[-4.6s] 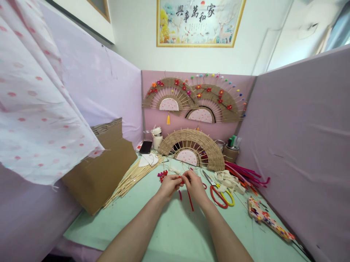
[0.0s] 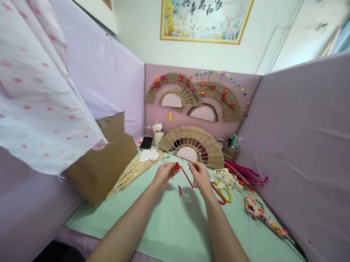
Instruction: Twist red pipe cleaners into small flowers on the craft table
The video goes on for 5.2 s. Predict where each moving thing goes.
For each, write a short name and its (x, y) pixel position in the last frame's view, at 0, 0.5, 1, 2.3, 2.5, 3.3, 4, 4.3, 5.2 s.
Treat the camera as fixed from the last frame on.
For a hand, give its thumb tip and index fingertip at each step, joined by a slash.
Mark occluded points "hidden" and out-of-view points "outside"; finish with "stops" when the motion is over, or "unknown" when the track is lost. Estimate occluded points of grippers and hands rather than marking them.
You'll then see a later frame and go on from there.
red pipe cleaner: (182, 170) (181, 171) (180, 173) (180, 176) (180, 176) (180, 178) (180, 175) (180, 175) (182, 180)
left hand: (177, 163)/(179, 164) (183, 173)/(182, 170) (181, 170)/(180, 171) (182, 172)/(181, 174) (182, 172)/(181, 174) (182, 172)/(180, 175) (181, 171)/(180, 172) (181, 171)/(179, 172) (182, 175)/(182, 175)
right hand: (190, 162)/(189, 166) (184, 173)/(184, 176) (183, 173)/(184, 170) (181, 175)/(181, 177) (181, 175)/(181, 177) (181, 175)/(180, 178) (185, 173)/(182, 173) (183, 173)/(180, 176) (183, 175)/(183, 176)

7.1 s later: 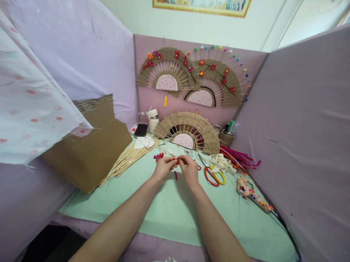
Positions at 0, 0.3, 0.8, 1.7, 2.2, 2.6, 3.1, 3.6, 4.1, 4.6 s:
right hand: (180, 159)/(177, 159) (180, 158)/(177, 158) (179, 158)/(177, 159) (180, 162)/(181, 167) (180, 161)/(176, 158) (179, 162)/(177, 163) (179, 161)/(177, 164) (181, 163)/(181, 167) (179, 161)/(178, 164) (180, 161)/(178, 163)

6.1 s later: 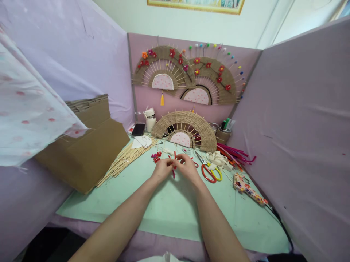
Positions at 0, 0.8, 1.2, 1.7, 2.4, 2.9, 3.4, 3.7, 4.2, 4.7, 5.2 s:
left hand: (173, 164)/(177, 165) (176, 159)/(175, 158) (174, 156)/(174, 155) (175, 157)/(174, 157) (169, 155)/(172, 154) (176, 159)/(173, 157) (176, 158)/(174, 157) (177, 160)/(175, 159) (175, 158)/(175, 158) (173, 155)/(174, 158) (172, 156)/(172, 153)
right hand: (175, 160)/(175, 159) (180, 155)/(182, 158) (180, 153)/(180, 157) (176, 159)/(174, 160) (177, 156)/(175, 159) (176, 158)/(175, 162) (176, 156)/(177, 162) (176, 157)/(175, 160) (179, 154)/(176, 158) (176, 158)/(175, 160) (173, 159)/(173, 162)

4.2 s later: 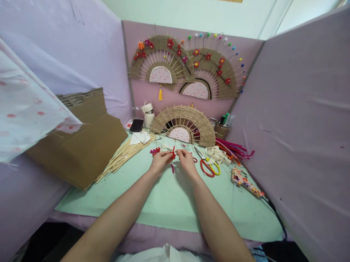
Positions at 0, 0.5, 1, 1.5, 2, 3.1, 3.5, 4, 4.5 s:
red pipe cleaner: (173, 154) (171, 155) (170, 150) (171, 152) (168, 149) (168, 151) (167, 158) (170, 173) (170, 173)
left hand: (174, 153)/(174, 153) (172, 151)/(173, 153) (171, 151)/(170, 148) (172, 153)/(170, 154) (162, 147)/(166, 149) (167, 147)/(166, 148) (166, 156)/(167, 157) (164, 148)/(167, 142) (168, 147)/(170, 148)
right hand: (178, 149)/(175, 153) (175, 153)/(174, 156) (172, 154)/(172, 158) (172, 155)/(172, 160) (178, 149)/(176, 154) (175, 153)/(173, 155) (193, 140)/(190, 142) (176, 148)/(174, 147) (171, 148)/(172, 145)

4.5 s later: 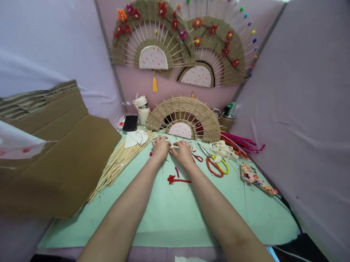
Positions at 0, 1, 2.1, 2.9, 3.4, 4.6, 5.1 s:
left hand: (169, 146)/(172, 147) (172, 147)/(171, 147) (174, 142)/(175, 140) (180, 153)/(180, 155) (179, 159)/(179, 159) (179, 150)/(177, 151) (178, 151)/(176, 150)
right hand: (172, 148)/(173, 145) (181, 142)/(179, 145) (178, 145)/(176, 147) (179, 152)/(177, 151) (178, 154)/(176, 156) (180, 149)/(174, 147) (180, 148)/(177, 147)

